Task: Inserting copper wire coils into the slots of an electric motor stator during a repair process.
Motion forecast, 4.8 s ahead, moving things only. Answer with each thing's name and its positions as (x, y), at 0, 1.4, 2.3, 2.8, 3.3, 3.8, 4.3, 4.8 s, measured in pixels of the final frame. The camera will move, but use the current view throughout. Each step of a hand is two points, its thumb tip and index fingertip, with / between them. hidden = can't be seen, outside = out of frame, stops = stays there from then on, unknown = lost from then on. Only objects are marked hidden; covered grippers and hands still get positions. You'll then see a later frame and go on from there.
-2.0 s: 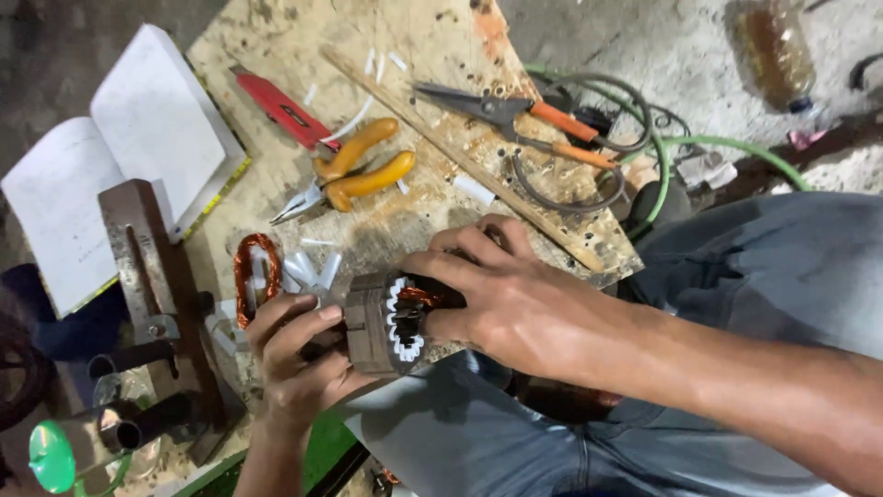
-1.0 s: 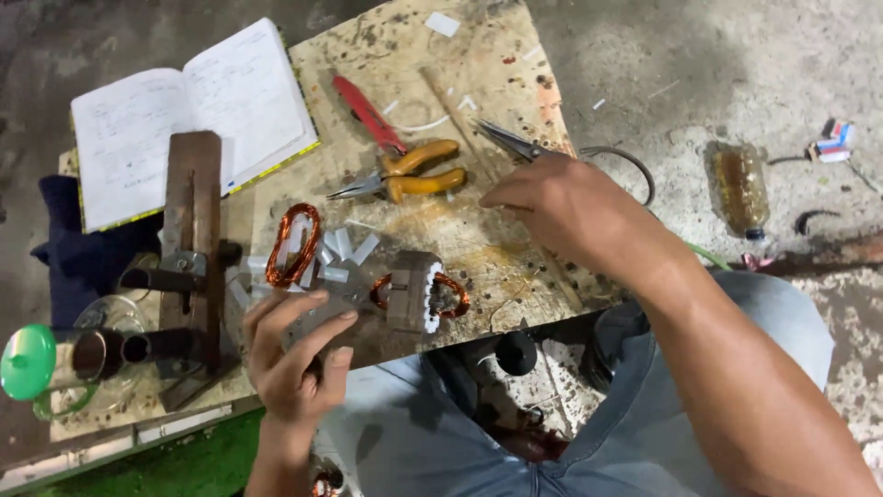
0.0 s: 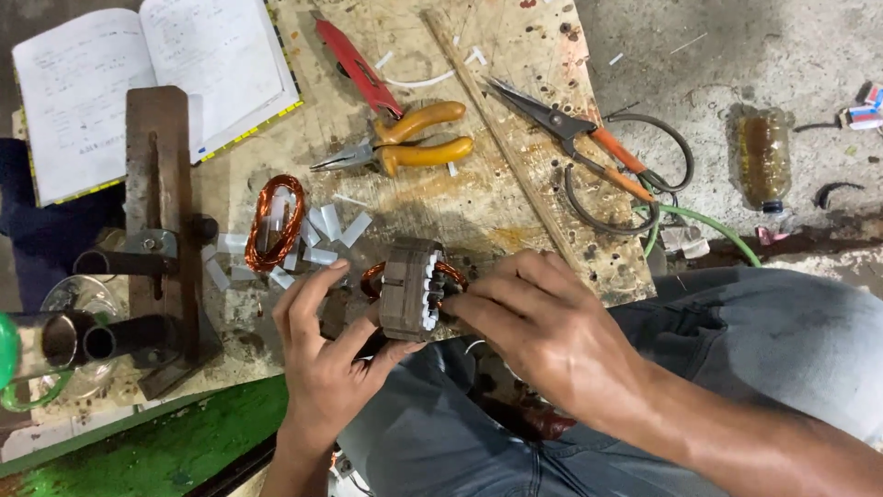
left hand: (424, 341)/(381, 318) (408, 317)/(385, 303) (399, 310)/(385, 306) (402, 312)/(388, 304) (399, 308)/(388, 300) (351, 314)/(342, 278) (386, 297)/(374, 273) (388, 295)/(375, 278)
right hand: (461, 325)/(454, 300) (450, 314)/(461, 293) (448, 310)/(464, 310) (452, 312)/(444, 267) (491, 303)/(460, 314) (446, 308)/(461, 255) (459, 294)/(461, 268) (453, 302)/(466, 262)

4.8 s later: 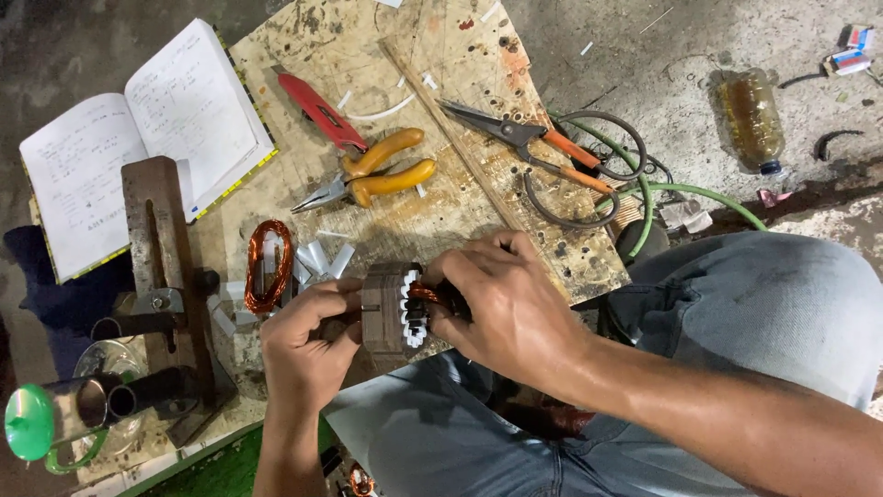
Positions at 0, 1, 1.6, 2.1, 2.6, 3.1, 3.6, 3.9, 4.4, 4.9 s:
left hand: (375, 317)/(360, 303) (366, 333)/(362, 297) (361, 322)/(374, 303) (357, 329)/(372, 301) (344, 319)/(374, 293) (357, 317)/(377, 291) (331, 365)/(290, 325) (408, 353)/(351, 330) (386, 349)/(345, 307) (394, 323)/(362, 284)
right hand: (433, 315)/(437, 276) (431, 320)/(426, 294) (437, 329)/(420, 296) (457, 332)/(421, 290) (453, 344)/(443, 296) (457, 330)/(452, 294) (455, 294)/(416, 273) (446, 296)/(379, 278) (456, 303)/(409, 262) (472, 285)/(461, 289)

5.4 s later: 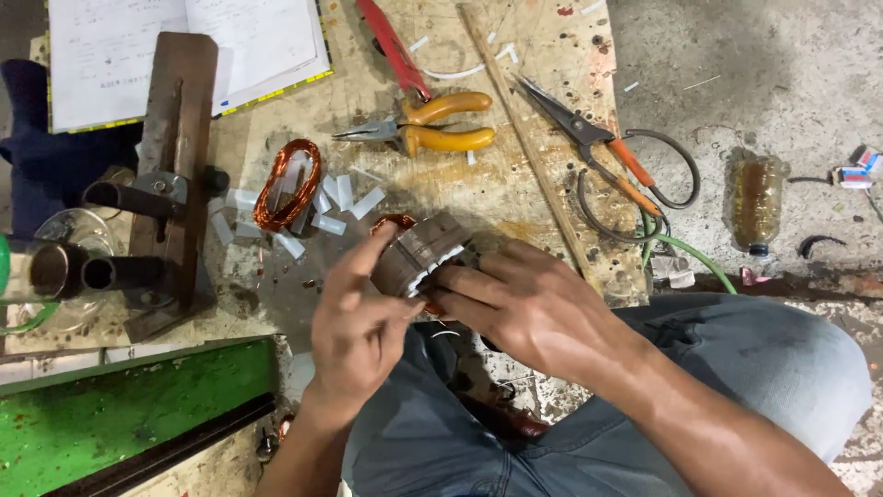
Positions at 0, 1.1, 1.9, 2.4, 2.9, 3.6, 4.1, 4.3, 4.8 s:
motor stator with copper coil: (421, 255) (420, 260) (423, 261) (416, 252) (437, 245) (436, 248) (426, 264) (417, 264) (417, 267)
left hand: (420, 301)/(399, 298) (406, 309)/(418, 307) (428, 336)/(422, 310) (398, 274)/(390, 226) (457, 297)/(438, 283) (465, 348)/(440, 286) (440, 283)/(456, 205) (440, 257)/(456, 194) (404, 270)/(413, 190)
right hand: (450, 309)/(442, 300) (485, 289)/(452, 290) (468, 289)/(465, 290) (464, 306)/(459, 291) (463, 288)/(480, 285) (466, 292)/(473, 281) (487, 299)/(476, 280) (556, 390)/(565, 386) (502, 368)/(495, 329)

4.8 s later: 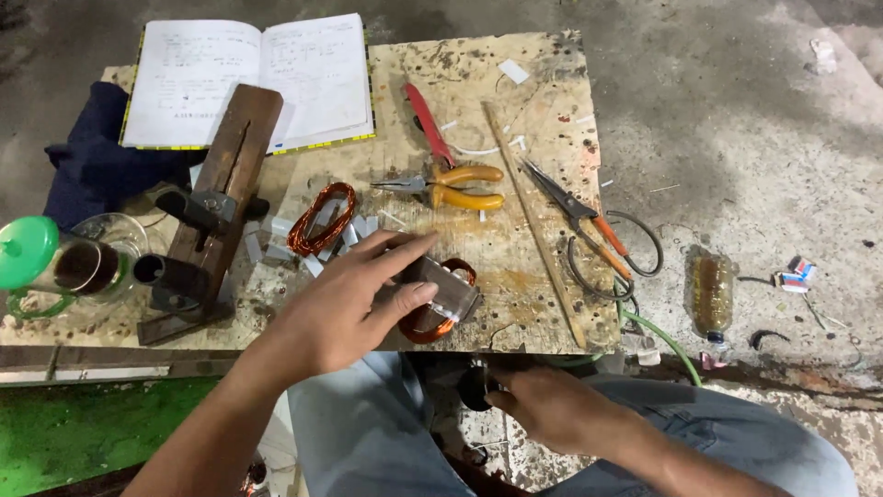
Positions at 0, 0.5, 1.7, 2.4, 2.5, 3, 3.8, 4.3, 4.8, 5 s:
motor stator with copper coil: (440, 291) (461, 289) (446, 294) (438, 299) (437, 299) (443, 290) (448, 287) (431, 314) (425, 311) (425, 309)
left hand: (432, 291)/(440, 233) (463, 309)/(456, 257) (442, 340)/(435, 321) (450, 354)/(440, 323) (451, 353)/(440, 323) (452, 361)/(423, 309) (448, 299)/(463, 254) (414, 357)/(438, 313) (399, 355)/(418, 312) (400, 353)/(418, 310)
right hand: (489, 403)/(484, 370) (547, 302)/(555, 254) (447, 352)/(465, 336) (442, 347)/(474, 337) (441, 346)/(472, 337) (487, 338)/(461, 330) (496, 343)/(488, 273) (482, 355)/(487, 335) (485, 367)/(438, 348) (491, 379)/(458, 360)

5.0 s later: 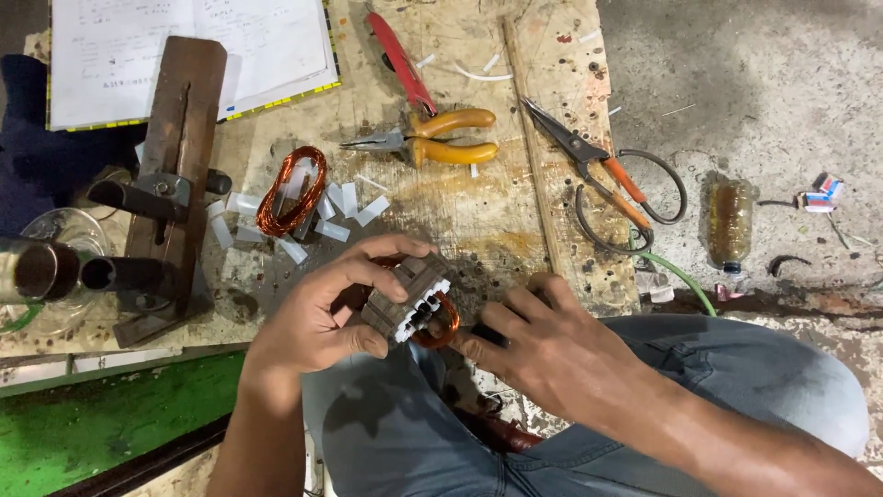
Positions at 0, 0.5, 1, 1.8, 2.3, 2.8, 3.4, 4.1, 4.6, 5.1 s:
motor stator with copper coil: (410, 295) (405, 293) (414, 285) (441, 266) (446, 263) (446, 265) (440, 267) (436, 271) (470, 280) (408, 271)
left hand: (385, 351)/(403, 296) (385, 343)/(405, 286) (408, 322)/(432, 256) (435, 278)/(430, 233) (433, 255)/(438, 224) (425, 255)/(436, 225) (420, 270)/(429, 227) (415, 268)/(421, 240) (63, 443)/(78, 431) outside
right hand: (496, 353)/(458, 336) (487, 358)/(473, 333) (484, 336)/(485, 323) (469, 308)/(491, 294) (474, 302)/(483, 283) (467, 300)/(490, 295) (469, 299)/(483, 297) (397, 339)/(428, 253) (443, 296)/(486, 245) (379, 299)/(403, 234)

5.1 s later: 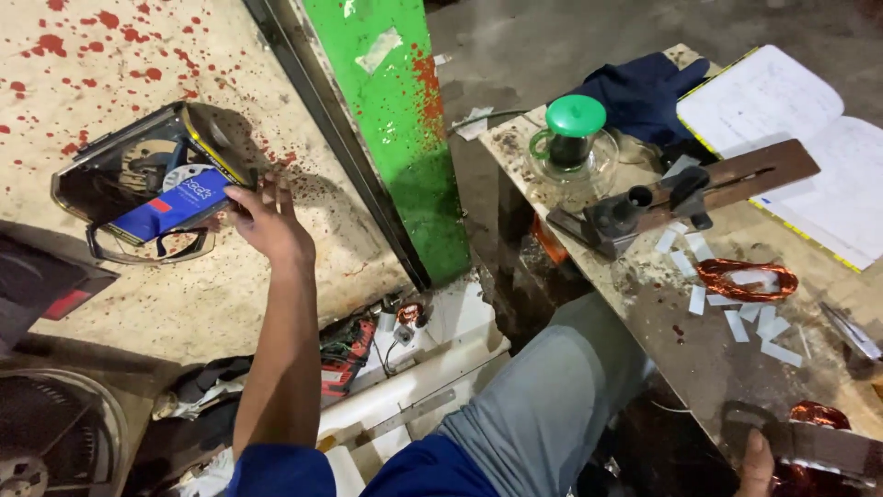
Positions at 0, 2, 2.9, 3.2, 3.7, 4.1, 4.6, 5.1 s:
motor stator with copper coil: (821, 445) (825, 480) (838, 479) (866, 488) outside (833, 471) (836, 471) outside
left hand: (230, 183)/(234, 186) (569, 256)/(559, 234) outside outside outside (784, 430)/(844, 425) (782, 430)/outside outside
right hand: (747, 415)/(878, 433) (762, 469)/outside (765, 472)/outside (790, 483)/outside (805, 485)/outside outside outside outside

